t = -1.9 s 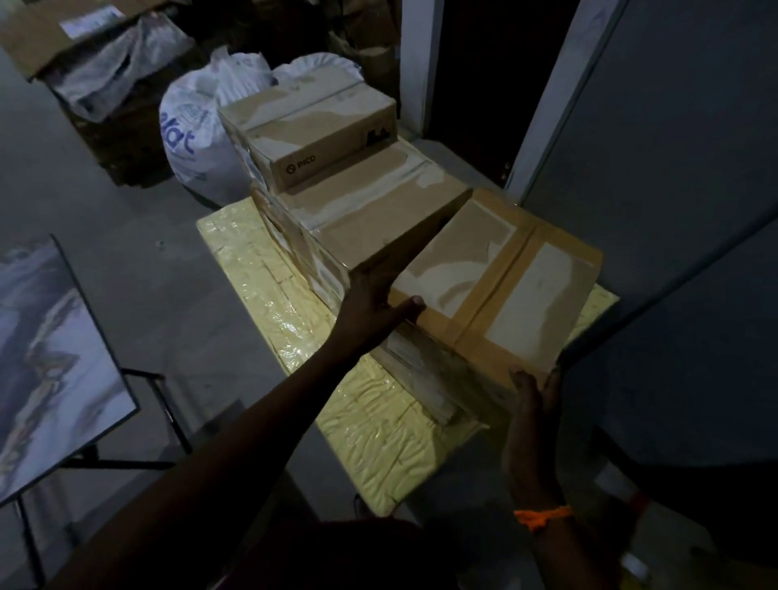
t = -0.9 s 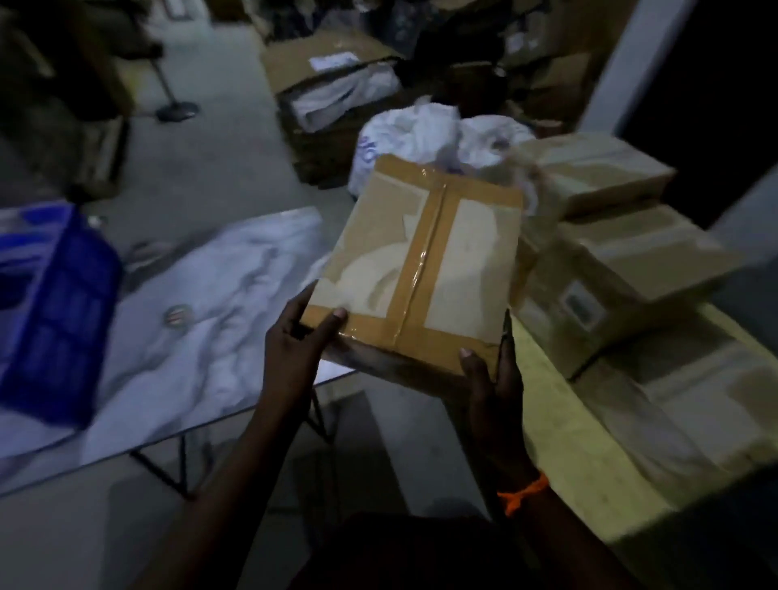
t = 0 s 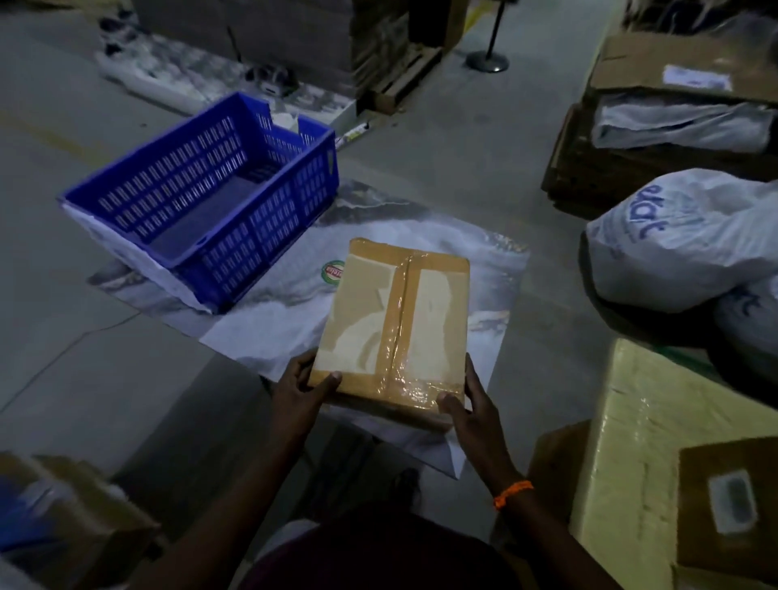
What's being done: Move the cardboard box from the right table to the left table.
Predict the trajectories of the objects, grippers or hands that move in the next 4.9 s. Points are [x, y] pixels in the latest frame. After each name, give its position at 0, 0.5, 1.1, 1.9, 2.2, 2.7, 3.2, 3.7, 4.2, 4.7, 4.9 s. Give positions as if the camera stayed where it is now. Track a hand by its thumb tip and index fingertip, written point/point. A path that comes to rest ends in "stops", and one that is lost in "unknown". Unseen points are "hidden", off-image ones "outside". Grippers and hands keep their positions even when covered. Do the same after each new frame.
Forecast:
cardboard box with brown tape: [394, 331] [404, 333] [403, 293] [392, 279] [390, 277] [393, 236] [374, 298] [372, 331] [374, 330] [368, 256] [370, 268]
left hand: [337, 375]/[322, 352] [340, 344]/[329, 329] [358, 274]/[350, 241] [292, 296]/[310, 299] [296, 259]/[311, 265] [323, 254]/[314, 218] [294, 372]/[302, 353] [287, 388]/[298, 380] [324, 305]/[318, 291] [291, 261]/[294, 250] [276, 291]/[296, 290]
right hand: [442, 392]/[466, 353] [456, 360]/[469, 339] [454, 270]/[463, 258] [483, 312]/[463, 301] [484, 277]/[462, 276] [447, 268]/[461, 232] [445, 350]/[444, 336] [460, 375]/[444, 369] [421, 298]/[420, 292] [457, 246]/[439, 241] [455, 276]/[443, 280]

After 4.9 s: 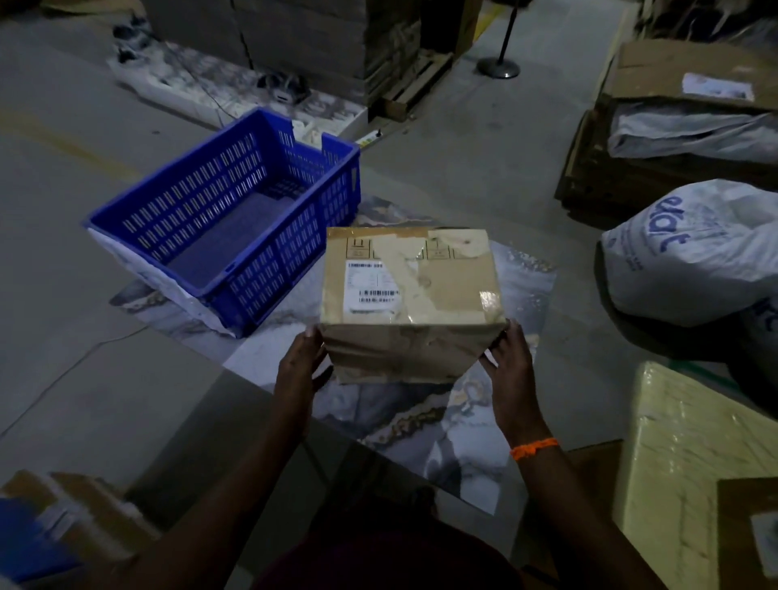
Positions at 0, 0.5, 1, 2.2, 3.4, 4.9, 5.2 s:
cardboard box with brown tape: [411, 304] [439, 315] [387, 319] [406, 343] [405, 355] [414, 328] [414, 328]
left hand: [313, 327]/[330, 324] [353, 313]/[358, 323] [291, 334]/[283, 307] [320, 317]/[318, 299] [312, 357]/[311, 359] [405, 331]/[398, 293] [404, 329]/[400, 298]
right hand: [506, 319]/[485, 316] [538, 340]/[523, 326] [449, 334]/[459, 322] [477, 317]/[486, 307] [496, 367]/[498, 365] [420, 323]/[433, 290] [422, 322]/[426, 294]

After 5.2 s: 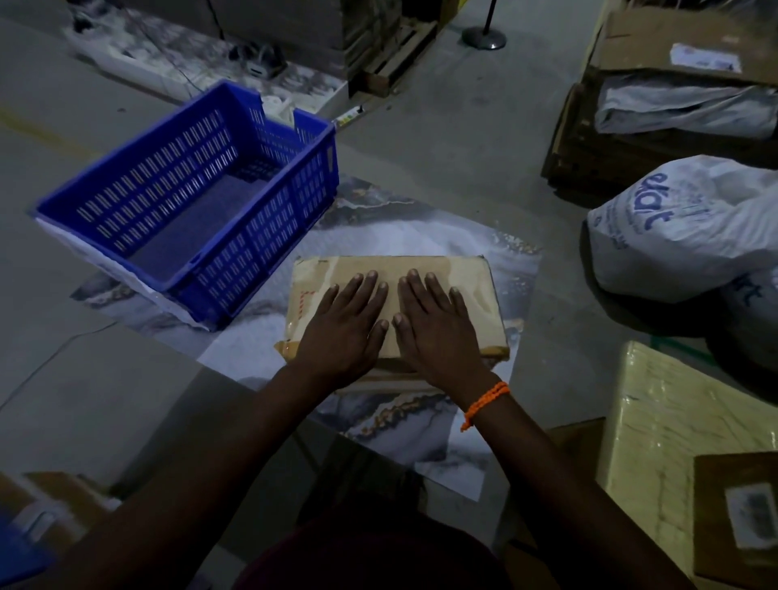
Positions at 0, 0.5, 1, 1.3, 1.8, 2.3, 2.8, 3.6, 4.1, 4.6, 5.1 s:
cardboard box with brown tape: [394, 320] [394, 320] [394, 320] [395, 320] [399, 312] [395, 364] [394, 361] [394, 361] [394, 361] [393, 362] [408, 312]
left hand: [382, 321]/[379, 288] [356, 323]/[342, 280] [353, 322]/[340, 278] [346, 309]/[326, 270] [317, 290]/[300, 262] [310, 396]/[295, 383] [389, 356]/[382, 326] [352, 422]/[347, 378] [351, 434]/[346, 390] [332, 334]/[308, 314] [315, 293]/[309, 286]
right hand: [401, 314]/[406, 283] [429, 311]/[448, 278] [434, 311]/[453, 279] [442, 302]/[466, 270] [492, 267]/[495, 276] [474, 388]/[483, 379] [396, 350]/[404, 315] [443, 405]/[455, 373] [431, 426]/[448, 385] [454, 331]/[469, 330] [499, 299]/[503, 301]

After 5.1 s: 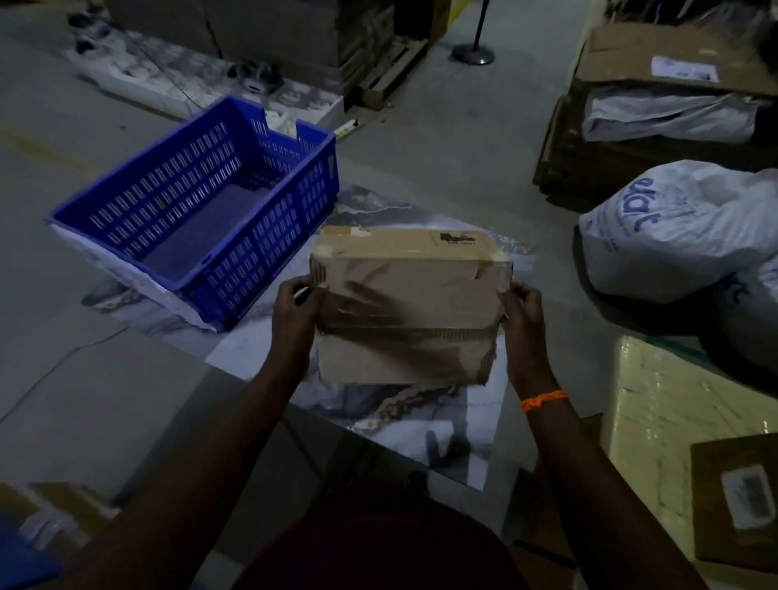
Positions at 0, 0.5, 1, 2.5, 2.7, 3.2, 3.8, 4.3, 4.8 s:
cardboard box with brown tape: [410, 305] [406, 319] [406, 319] [405, 320] [408, 301] [397, 318] stops
left hand: [322, 287]/[315, 281] [318, 338]/[305, 331] [389, 312]/[384, 284] [351, 301]/[319, 275] [348, 300]/[324, 266] [317, 354]/[308, 347] [383, 306]/[375, 277] [381, 306]/[376, 283] [366, 339]/[357, 311]
right hand: [496, 290]/[500, 291] [490, 346]/[504, 341] [405, 311]/[413, 281] [469, 293]/[474, 290] [473, 283]/[480, 274] [481, 342]/[485, 361] [393, 302]/[404, 274] [395, 303]/[403, 272] [428, 314]/[447, 304]

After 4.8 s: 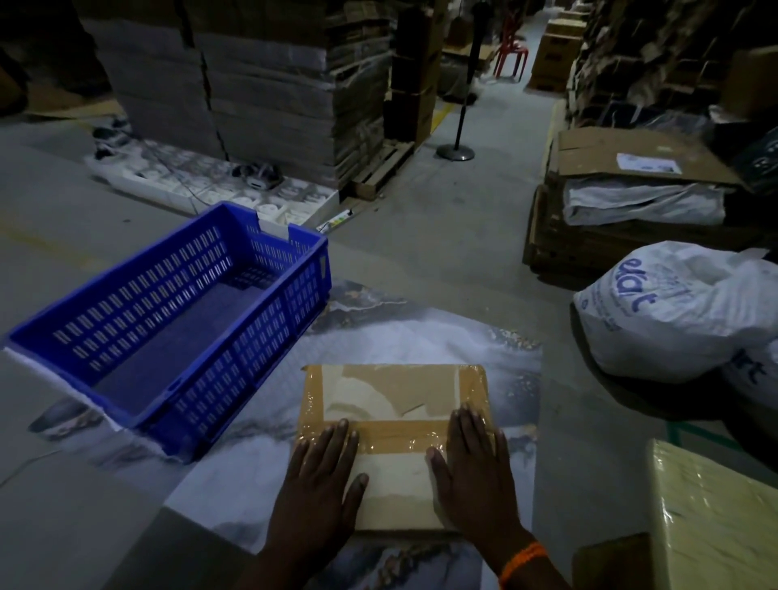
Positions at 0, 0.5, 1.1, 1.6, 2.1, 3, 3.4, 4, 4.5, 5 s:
cardboard box with brown tape: [396, 446] [396, 446] [400, 453] [397, 427] [397, 464] [403, 466] [403, 466] [382, 467] [294, 445] [393, 445]
left hand: [360, 479]/[349, 438] [367, 505]/[353, 449] [339, 443]/[327, 440] [277, 445]/[286, 443] [303, 461]/[290, 421] [364, 490]/[345, 426] [374, 474]/[352, 412] [512, 513]/[509, 451] [311, 478]/[301, 426] [311, 484]/[286, 417]
right hand: [433, 444]/[454, 424] [428, 476]/[460, 427] [454, 433]/[472, 428] [511, 439]/[496, 439] [484, 465]/[516, 430] [436, 477]/[461, 425] [464, 476]/[502, 433] [535, 477]/[509, 460] [402, 453]/[433, 420] [462, 434]/[478, 395]

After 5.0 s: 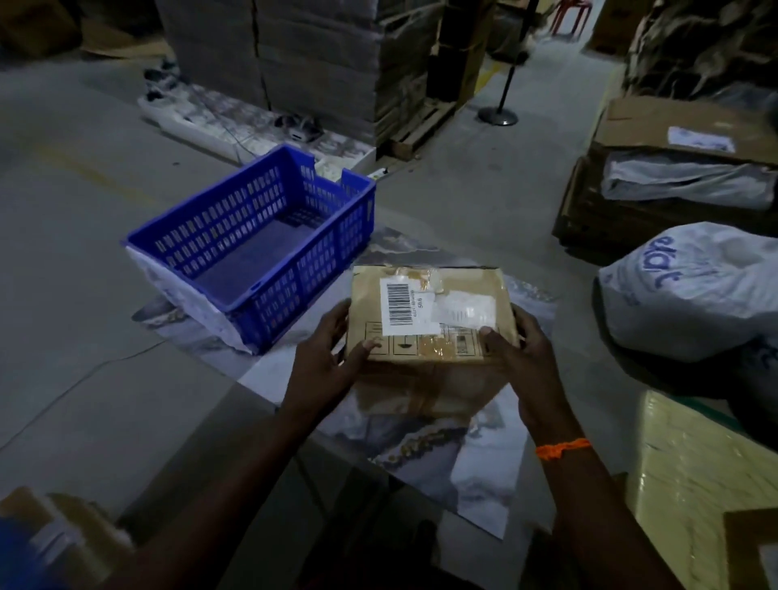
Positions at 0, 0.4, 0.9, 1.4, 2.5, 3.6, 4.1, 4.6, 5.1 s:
cardboard box with brown tape: [428, 337] [434, 332] [434, 332] [434, 332] [436, 389] [438, 352] [424, 338] stops
left hand: [374, 342]/[355, 300] [399, 315]/[404, 274] [420, 319]/[413, 295] [394, 355]/[403, 326] [381, 332]/[377, 329] [365, 334]/[365, 308] [383, 312]/[383, 280] [402, 329]/[408, 308] [374, 389]/[387, 355]
right hand: [483, 330]/[498, 306] [459, 312]/[484, 284] [441, 314]/[457, 292] [463, 358]/[466, 335] [522, 355]/[502, 354] [515, 370]/[508, 361] [465, 328]/[497, 304] [417, 335]/[433, 308] [446, 411]/[464, 367]

